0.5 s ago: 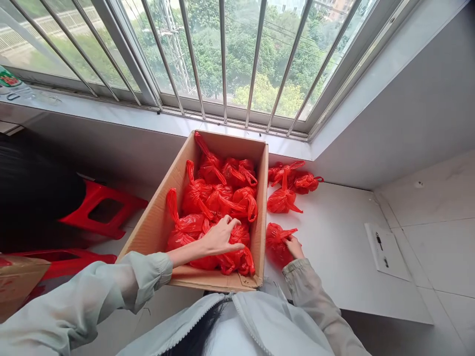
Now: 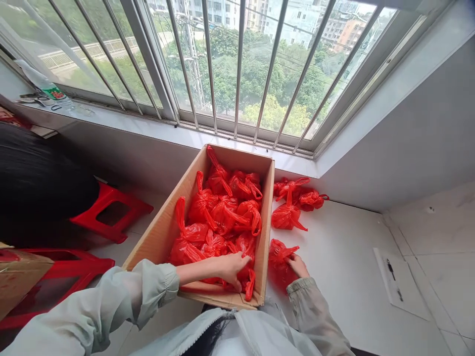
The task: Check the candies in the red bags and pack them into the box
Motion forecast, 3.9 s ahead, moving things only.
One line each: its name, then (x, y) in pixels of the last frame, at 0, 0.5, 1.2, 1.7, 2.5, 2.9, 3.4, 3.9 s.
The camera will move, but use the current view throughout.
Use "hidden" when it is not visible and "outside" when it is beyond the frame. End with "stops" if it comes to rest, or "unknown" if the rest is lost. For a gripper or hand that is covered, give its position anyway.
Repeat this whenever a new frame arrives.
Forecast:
knotted red plastic candy bag: (226, 216) (229, 218) (223, 223) (227, 229) stops
knotted red plastic candy bag: (217, 180) (217, 180) (217, 180) (217, 180) (216, 186) (225, 187) (233, 184) (230, 184)

